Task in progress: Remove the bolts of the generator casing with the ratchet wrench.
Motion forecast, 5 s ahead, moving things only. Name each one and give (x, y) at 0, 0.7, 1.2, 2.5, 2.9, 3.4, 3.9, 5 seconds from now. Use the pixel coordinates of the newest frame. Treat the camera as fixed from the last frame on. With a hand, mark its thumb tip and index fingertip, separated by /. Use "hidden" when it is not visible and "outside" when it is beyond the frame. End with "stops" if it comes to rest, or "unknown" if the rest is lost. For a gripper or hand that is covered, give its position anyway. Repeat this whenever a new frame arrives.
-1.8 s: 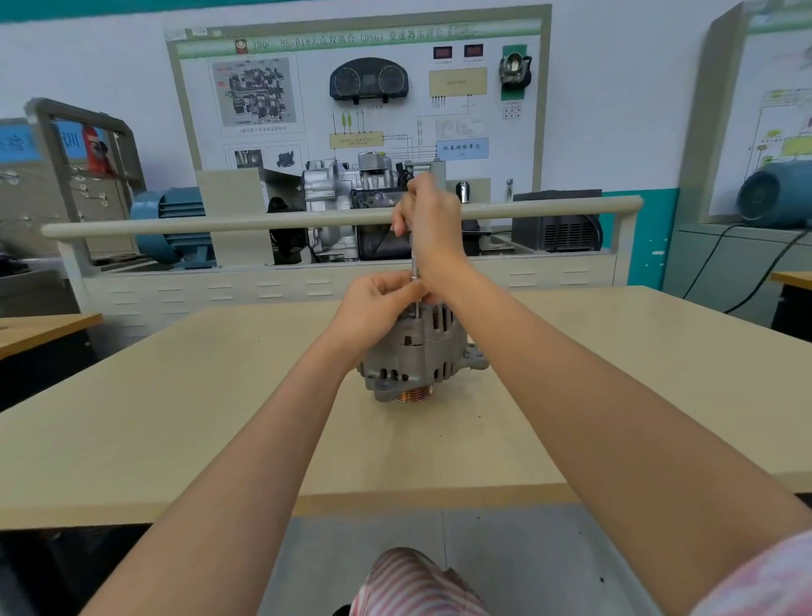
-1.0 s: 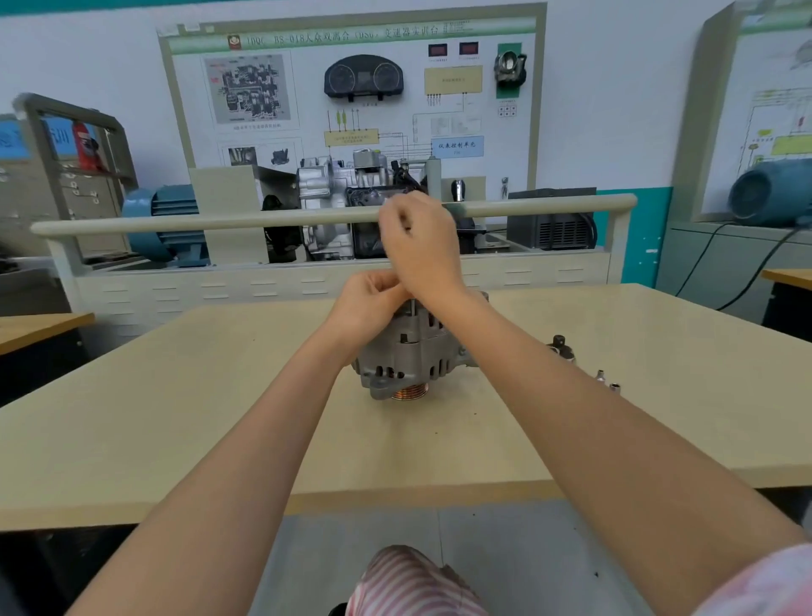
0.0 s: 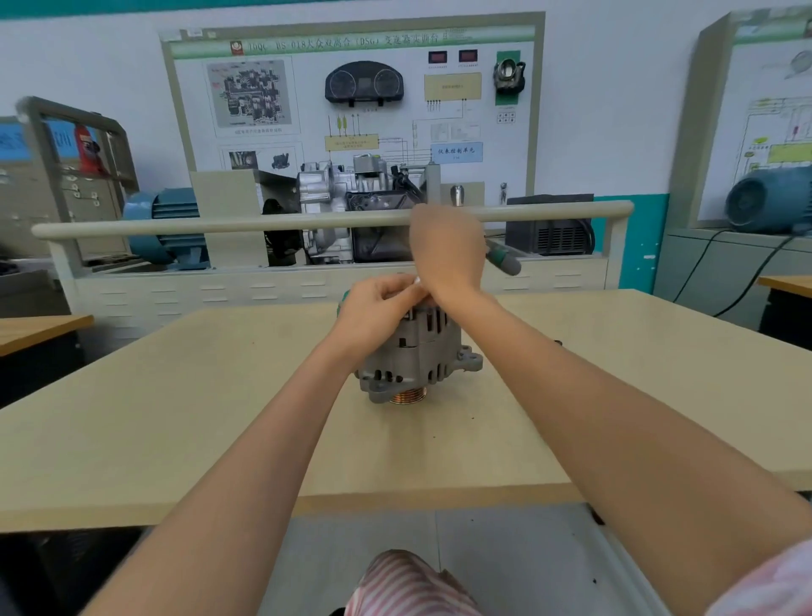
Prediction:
ratchet wrench with green and grey handle: (467, 244) (471, 218) (409, 233) (408, 227) (440, 213) (474, 221) (473, 219) (458, 212)
left hand: (426, 279)/(442, 285) (396, 299)/(407, 304) (418, 285)/(431, 290) (416, 283)/(431, 290) (412, 287)/(423, 297) (390, 300)/(399, 308) stops
right hand: (420, 204)/(423, 242) (379, 225)/(391, 239) (396, 193)/(401, 225) (390, 186)/(390, 228) (379, 198)/(392, 237) (381, 225)/(389, 237) (381, 224)/(386, 240) (370, 207)/(372, 236)

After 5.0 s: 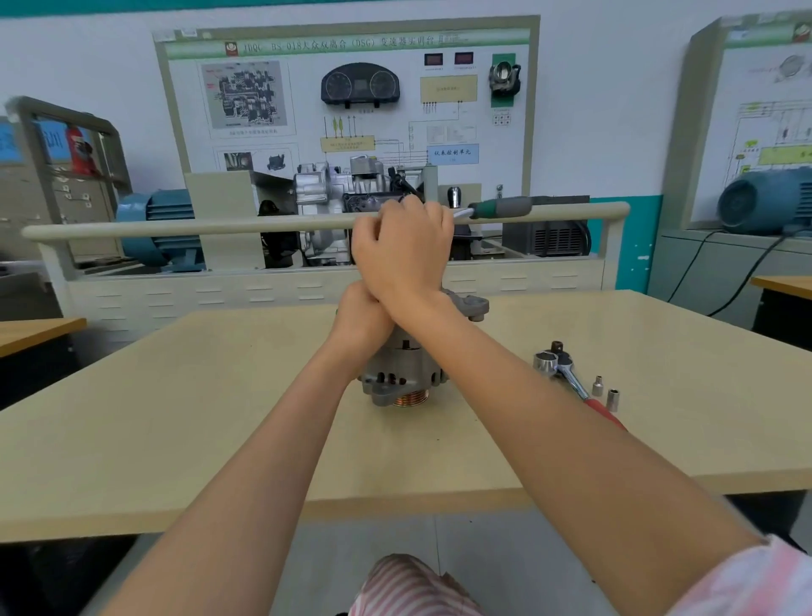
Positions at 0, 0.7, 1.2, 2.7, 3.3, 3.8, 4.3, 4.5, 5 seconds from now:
ratchet wrench with green and grey handle: (462, 213) (480, 225) (402, 228) (389, 226) (471, 221) (445, 220) (424, 212) (466, 221) (404, 226)
left hand: (397, 297)/(402, 303) (393, 299)/(397, 308) (419, 286)/(430, 285) (419, 284)/(434, 283) (398, 297)/(403, 305) (414, 289)/(429, 296) (399, 297)/(407, 305) (397, 296)/(402, 304) (415, 289)/(428, 291)
right hand: (373, 208)/(375, 237) (383, 222)/(396, 229) (407, 190)/(400, 218) (404, 189)/(399, 208) (375, 223)/(389, 220) (388, 193)/(383, 239) (378, 210)/(375, 240) (378, 221)/(390, 225) (396, 196)/(374, 226)

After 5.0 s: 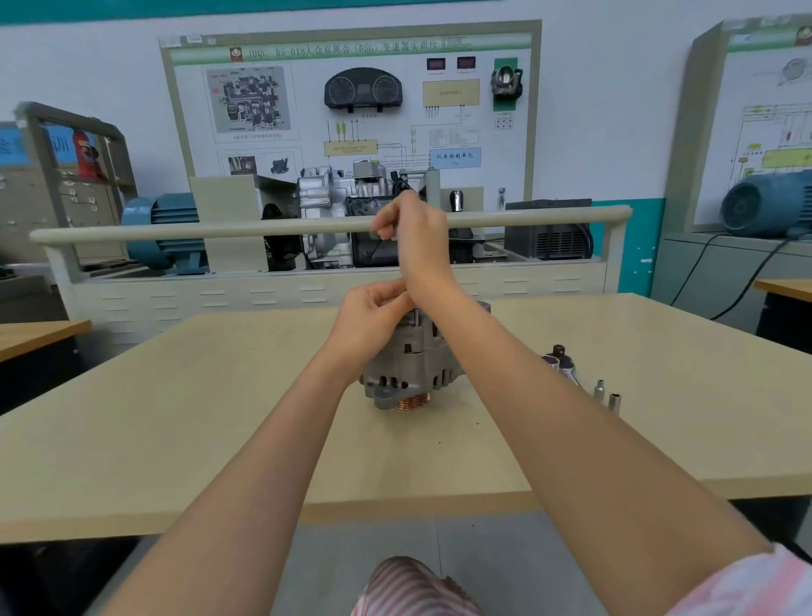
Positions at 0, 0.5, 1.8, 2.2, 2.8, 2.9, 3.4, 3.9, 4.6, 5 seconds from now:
ratchet wrench with green and grey handle: (406, 231) (416, 229) (424, 229) (433, 225) (394, 231) (419, 225) (392, 230) (415, 229) (413, 242) (470, 225)
left hand: (417, 293)/(430, 295) (423, 291)/(436, 290) (418, 299)/(426, 299) (401, 305)/(405, 311) (417, 302)/(426, 298) (401, 306)/(408, 309) (427, 292)/(430, 287) (412, 300)/(423, 303) (427, 292)/(434, 290) (397, 304)/(401, 310)
right hand: (398, 202)/(377, 231) (409, 194)/(394, 237) (397, 193)/(395, 240) (389, 213)/(381, 245) (398, 202)/(397, 231) (386, 213)/(386, 244) (419, 191)/(417, 219) (401, 192)/(399, 236) (413, 186)/(414, 226) (387, 220)/(389, 240)

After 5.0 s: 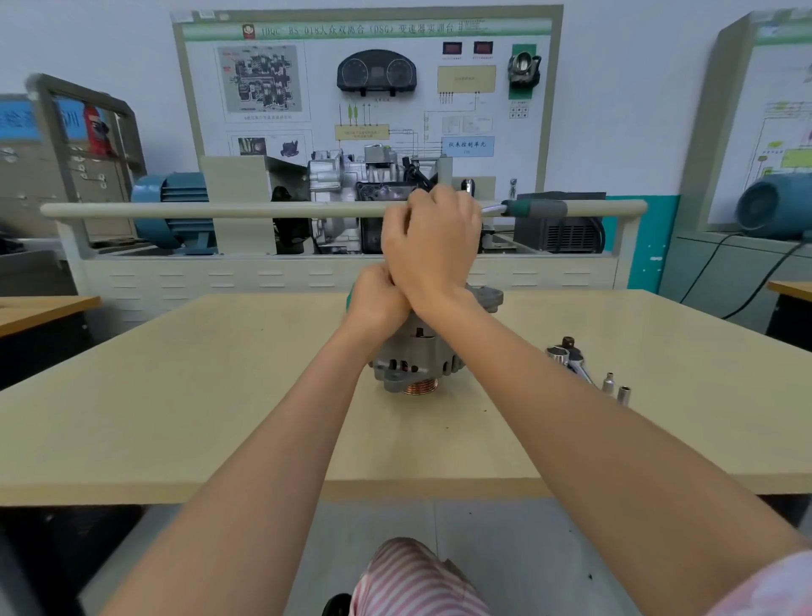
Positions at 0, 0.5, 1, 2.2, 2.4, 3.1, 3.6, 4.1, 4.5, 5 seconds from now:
ratchet wrench with green and grey handle: (488, 210) (438, 214) (432, 225) (406, 211) (497, 211) (492, 212) (496, 206) (434, 214) (431, 214) (491, 211)
left hand: (410, 288)/(415, 294) (420, 287)/(428, 282) (440, 280)/(436, 277) (435, 278)/(437, 272) (415, 280)/(418, 285) (421, 280)/(425, 279) (412, 277)/(418, 283) (423, 284)/(434, 283) (438, 278)/(442, 271) (406, 290)/(408, 297)
right hand: (404, 202)/(405, 222) (411, 194)/(403, 228) (439, 178)/(437, 206) (425, 173)/(424, 204) (403, 202)/(404, 222) (407, 193)/(407, 225) (402, 207)/(402, 223) (420, 178)/(407, 219) (438, 171)/(429, 206) (404, 210)/(411, 219)

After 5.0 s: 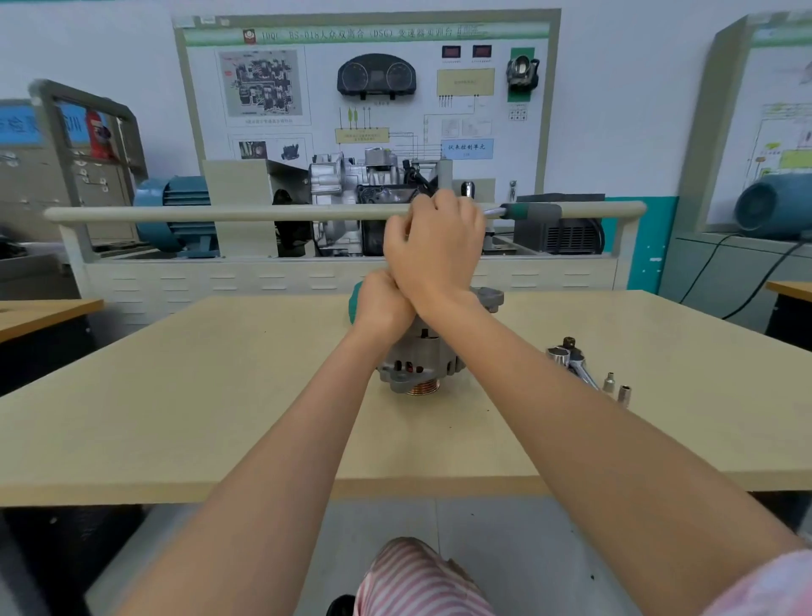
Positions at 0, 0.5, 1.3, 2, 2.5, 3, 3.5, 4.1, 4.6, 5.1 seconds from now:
ratchet wrench with green and grey handle: (492, 213) (414, 216) (431, 221) (429, 215) (491, 211) (412, 210) (417, 217) (433, 226) (470, 204) (436, 216)
left hand: (409, 291)/(411, 298) (441, 273)/(457, 276) (441, 273)/(456, 273) (440, 275)/(449, 270) (415, 290)/(427, 293) (435, 279)/(447, 278) (441, 274)/(453, 273) (442, 277)/(449, 272) (416, 291)/(423, 293) (428, 287)/(437, 284)
right hand: (407, 213)/(414, 222) (433, 175)/(431, 206) (427, 178)/(427, 215) (434, 173)/(430, 212) (397, 207)/(405, 240) (434, 181)/(413, 221) (441, 170)/(436, 206) (423, 176)/(422, 220) (400, 192)/(400, 235) (415, 189)/(409, 228)

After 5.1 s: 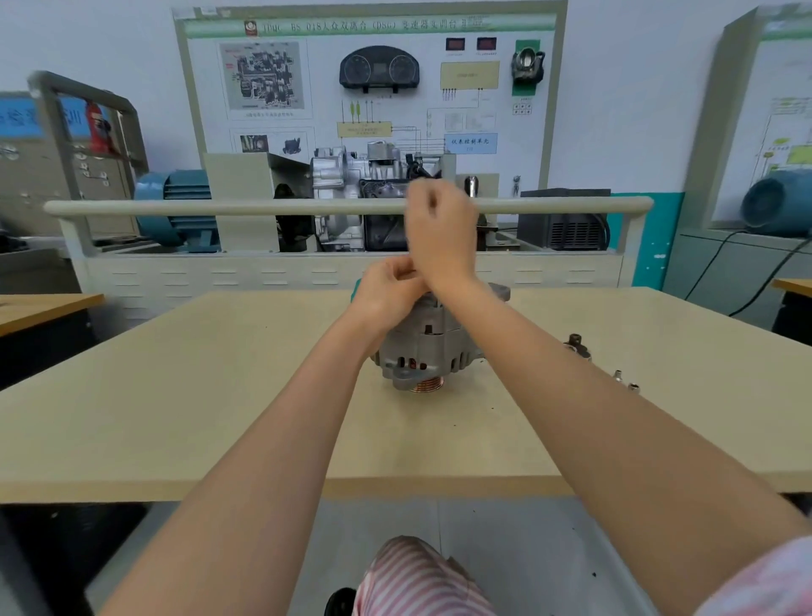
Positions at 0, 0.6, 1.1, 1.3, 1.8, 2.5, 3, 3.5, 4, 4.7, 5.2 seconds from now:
ratchet wrench with green and grey handle: (441, 208) (407, 207) (440, 212) (396, 209) (444, 209) (441, 211) (473, 201) (416, 207) (440, 213) (425, 207) (464, 205)
left hand: (433, 282)/(442, 279) (451, 278)/(449, 273) (447, 276)/(443, 272) (453, 275)/(451, 269) (436, 278)/(443, 276) (447, 277)/(447, 273) (425, 281)/(432, 280) (448, 279)/(448, 272) (453, 274)/(453, 265) (448, 274)/(448, 265) (435, 281)/(443, 272)
right hand: (420, 180)/(414, 221) (446, 170)/(441, 195) (435, 171)/(436, 209) (442, 166)/(452, 198) (431, 170)/(431, 206) (436, 173)/(439, 209) (415, 194)/(416, 221) (450, 174)/(438, 203) (454, 167)/(457, 196) (446, 172)/(448, 193) (427, 174)/(429, 214)

